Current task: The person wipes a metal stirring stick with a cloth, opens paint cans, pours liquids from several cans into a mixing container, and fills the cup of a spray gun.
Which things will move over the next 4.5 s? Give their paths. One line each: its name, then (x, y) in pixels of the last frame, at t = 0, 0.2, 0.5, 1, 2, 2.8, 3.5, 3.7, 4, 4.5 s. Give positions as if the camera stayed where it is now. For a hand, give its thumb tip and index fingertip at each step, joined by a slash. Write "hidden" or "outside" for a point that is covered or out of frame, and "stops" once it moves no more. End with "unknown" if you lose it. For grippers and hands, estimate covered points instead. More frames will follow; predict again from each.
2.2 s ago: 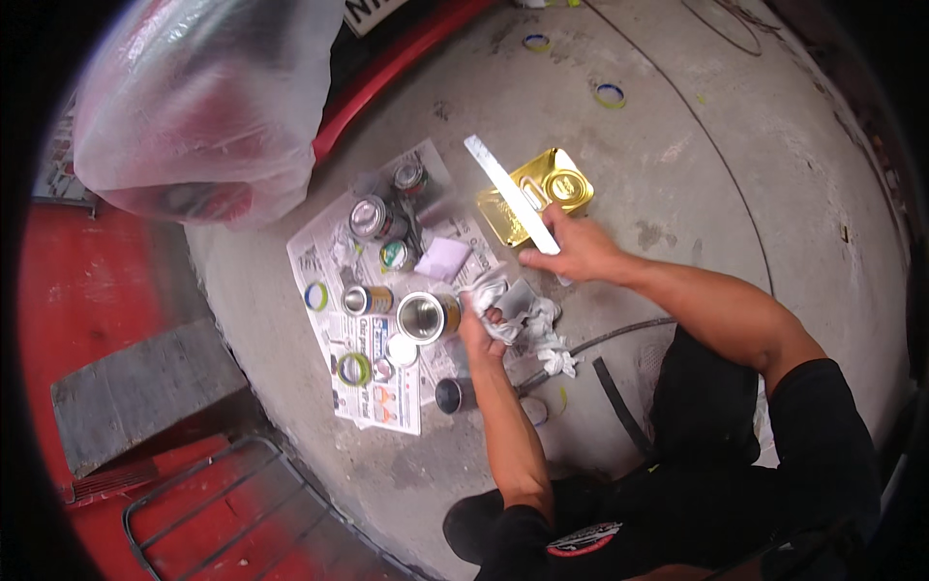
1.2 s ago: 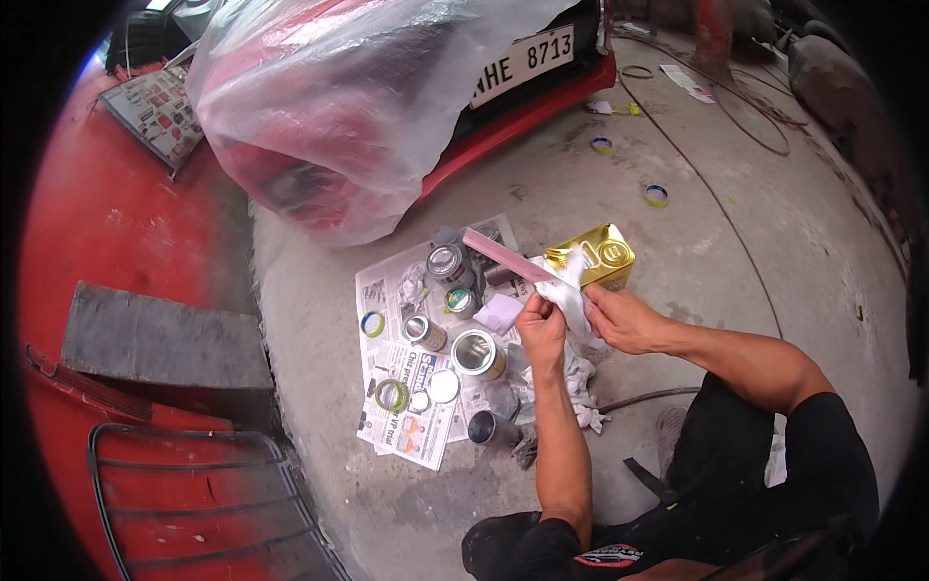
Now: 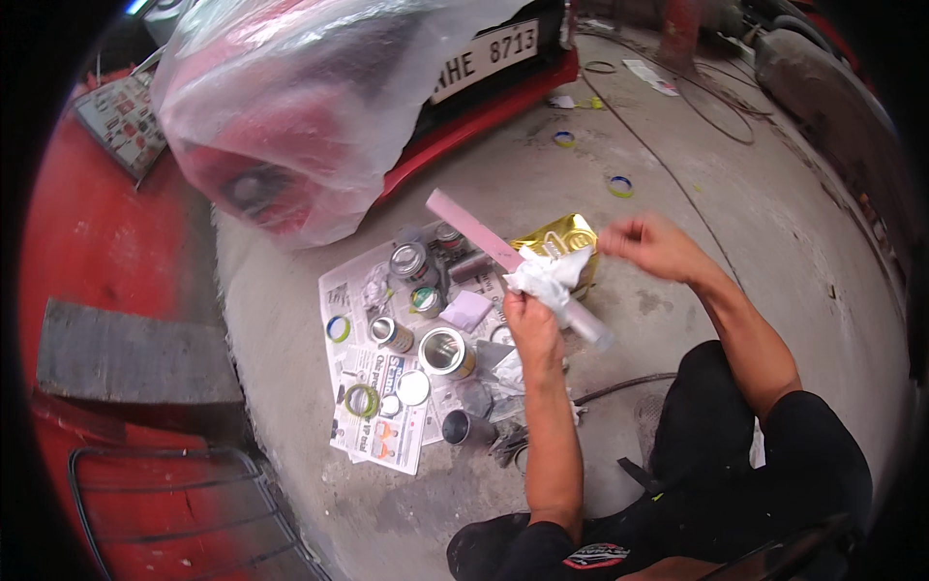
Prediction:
metal stirring stick: (520, 266) (586, 262) (652, 233) (679, 199) (681, 207) (676, 204) (696, 199) (698, 197) (703, 197) (699, 222)
white wiping cloth: (549, 277) (597, 296) (645, 317) (600, 294) (663, 338) (615, 300) (640, 319) (642, 317) (636, 319) (652, 312)
left hand: (534, 272)/(541, 264) (587, 277)/(598, 273) (645, 294)/(657, 298) (601, 289)/(611, 268) (656, 305)/(667, 314) (616, 289)/(626, 281) (648, 297)/(662, 293) (647, 297)/(660, 291) (646, 297)/(656, 287) (659, 307)/(666, 294)
right hand: (598, 263)/(604, 271) (585, 218)/(581, 247) (651, 162)/(641, 184) (678, 148)/(662, 173) (686, 160)/(676, 173) (681, 155)/(669, 171) (693, 160)/(681, 181) (699, 160)/(686, 178) (708, 160)/(691, 177) (712, 158)/(697, 173)

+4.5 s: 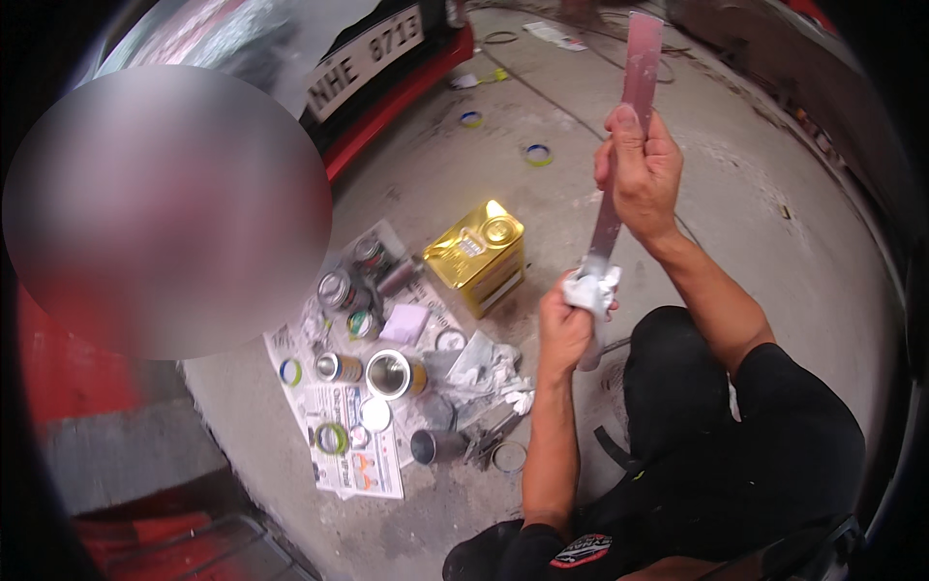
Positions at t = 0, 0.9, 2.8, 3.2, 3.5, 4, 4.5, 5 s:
metal stirring stick: (617, 192) (482, 222) (484, 211) stops
white wiping cloth: (591, 289) (503, 364) stops
large yellow-labelled paint can: (395, 375) (395, 375) (379, 366) (369, 362) stops
large round can lid: (376, 415) (376, 415) (376, 415) (376, 415) (376, 415) (375, 407) (346, 399) (353, 367)
left hand: (594, 287)/(599, 270) (547, 450)/(547, 439) (408, 390)/(348, 360) (391, 365)/(343, 365) (342, 384)/(332, 384) (400, 416)/(364, 393) (367, 400)/(336, 394) (375, 383)/(349, 384)
right hand: (619, 112)/(604, 134) (482, 228)/(478, 210) (487, 217)/(482, 202) stops

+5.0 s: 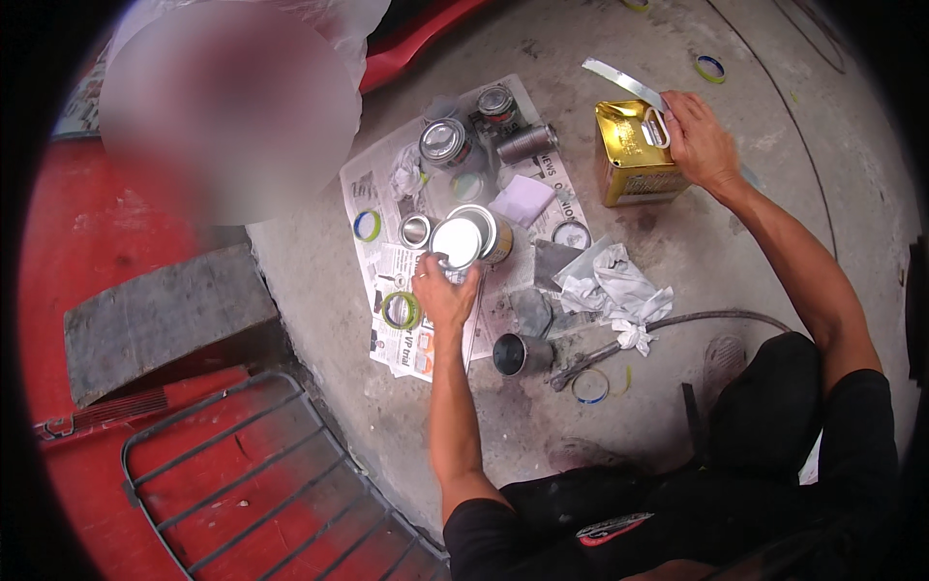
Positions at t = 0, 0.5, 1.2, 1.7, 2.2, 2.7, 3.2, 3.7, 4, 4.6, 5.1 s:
metal stirring stick: (675, 112) (675, 112) (675, 112) (675, 112) (675, 112) (675, 112) (682, 127) (713, 135) stops
white wiping cloth: (624, 286) (624, 286) (624, 286) (624, 286) (624, 286) (624, 286) (594, 278) (696, 231) (703, 219) (687, 258) (721, 257)
large round can lid: (457, 243) (474, 234) stops
small round can lid: hidden hidden (461, 319) (453, 312) (413, 233) (421, 228) stops
left hand: (477, 265)/(443, 258) (466, 261)/(438, 247) (462, 324)/(446, 311) (465, 319)/(441, 307) (430, 241)/(411, 245) (549, 256)/(539, 234) (578, 284)/(569, 273) (675, 260)/(694, 224) (613, 298)/(698, 236) (648, 297)/(701, 254) (648, 265)/(590, 244)
right hand: (675, 116)/(670, 97) (683, 111)/(678, 92) (681, 114)/(676, 96) (676, 114)/(672, 98) (669, 117)/(664, 98) (678, 119)/(675, 99) (677, 127)/(676, 118) (678, 232)/(667, 217) (709, 182)/(688, 182) (678, 259)/(669, 246) (721, 283)/(710, 208)

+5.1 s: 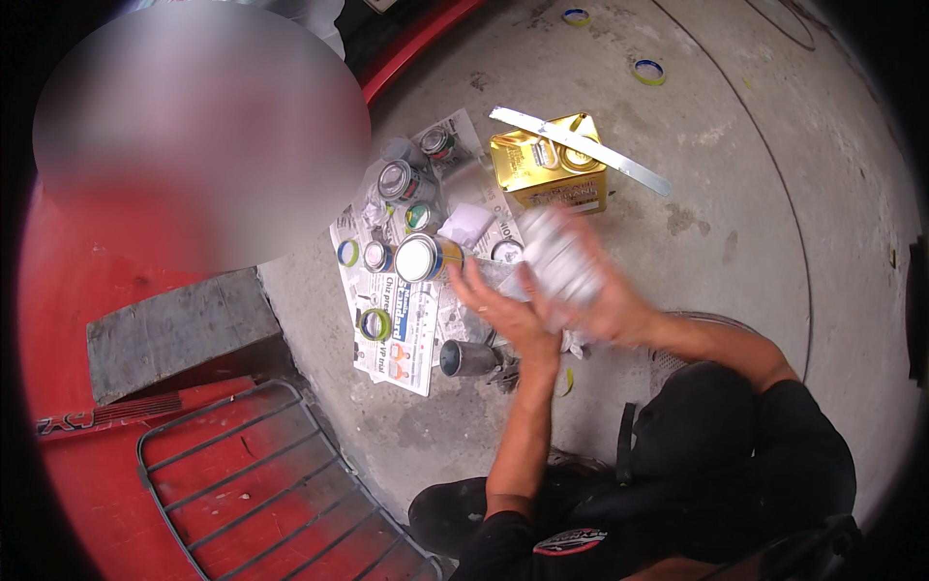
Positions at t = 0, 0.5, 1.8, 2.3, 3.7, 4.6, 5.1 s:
white wiping cloth: (560, 259) (608, 242) (575, 298) (615, 267) (604, 258) (557, 287) (572, 291)
left hand: (520, 273)/(467, 262) (629, 314)/(621, 254) (506, 282)/(543, 252) (640, 279)/(586, 241) (611, 260)/(585, 250) (566, 265)/(563, 261) (550, 272)/(553, 252)
right hand: (560, 282)/(556, 216) (609, 200)/(584, 220) (553, 300)/(543, 247) (616, 215)/(579, 246) (586, 259)/(571, 245) (566, 329)/(564, 296) (641, 203)/(626, 248)

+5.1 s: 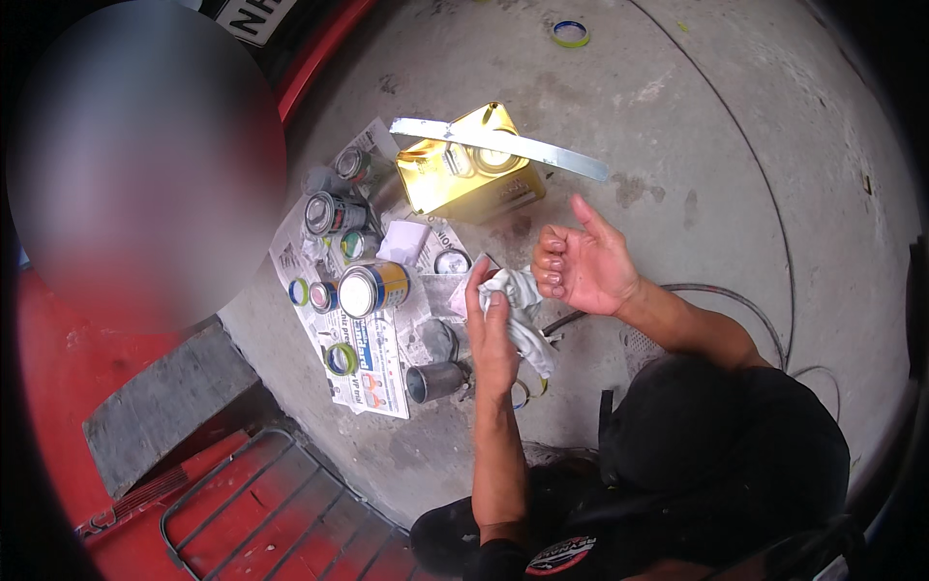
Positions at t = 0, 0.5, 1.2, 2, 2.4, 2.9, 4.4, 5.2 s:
white wiping cloth: (517, 308) (530, 317) (534, 315) (530, 317) (531, 323) (530, 321) (534, 320) (520, 313)
left hand: (488, 294)/(489, 266) (545, 297)/(530, 282) (555, 302)/(536, 282) (550, 303)/(535, 284) (547, 318)/(535, 294) (547, 314)/(536, 292) (554, 311)/(542, 289) (530, 309)/(525, 283)
right hand: (578, 195)/(568, 251) (554, 269)/(546, 260) (567, 298)/(550, 264) (569, 295)/(547, 261) (560, 302)/(540, 277) (562, 300)/(543, 274) (567, 296)/(552, 275) (546, 296)/(555, 268)

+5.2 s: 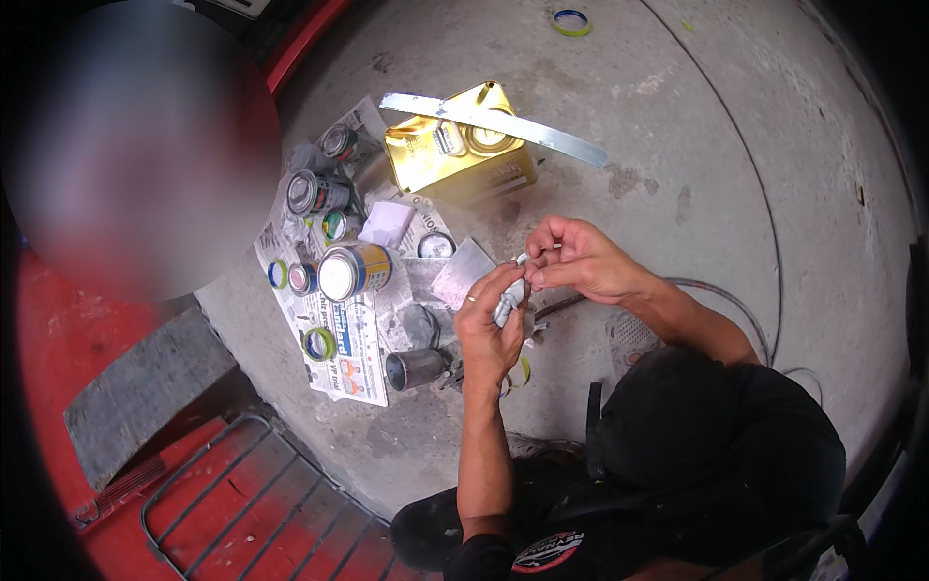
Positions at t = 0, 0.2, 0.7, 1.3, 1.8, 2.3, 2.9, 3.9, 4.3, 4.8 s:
white wiping cloth: (511, 298) (513, 297) (511, 288) (456, 299) (548, 313) (548, 304) (528, 238) (516, 256) stops
spray gun with metal cup: (420, 369) (420, 369) (420, 369) (420, 369) (420, 369) (420, 369) (420, 369) (406, 358) (379, 377) (365, 372)
left hand: (521, 295)/(517, 267) (524, 292)/(520, 270) (530, 304)/(521, 273) (471, 278)/(470, 284) (556, 292)/(552, 272) (555, 279)/(553, 279) (544, 301)/(550, 258) (435, 348)/(417, 352) (432, 363)/(363, 355) (409, 354)/(345, 352)
right hand: (538, 281)/(549, 252) (535, 283)/(559, 264) (546, 287)/(555, 286) (576, 202)/(563, 229) (576, 197)/(543, 237) (537, 259)/(511, 260) (528, 250)/(519, 225) (577, 297)/(561, 271) (490, 383)/(462, 343) (440, 388)/(435, 367)

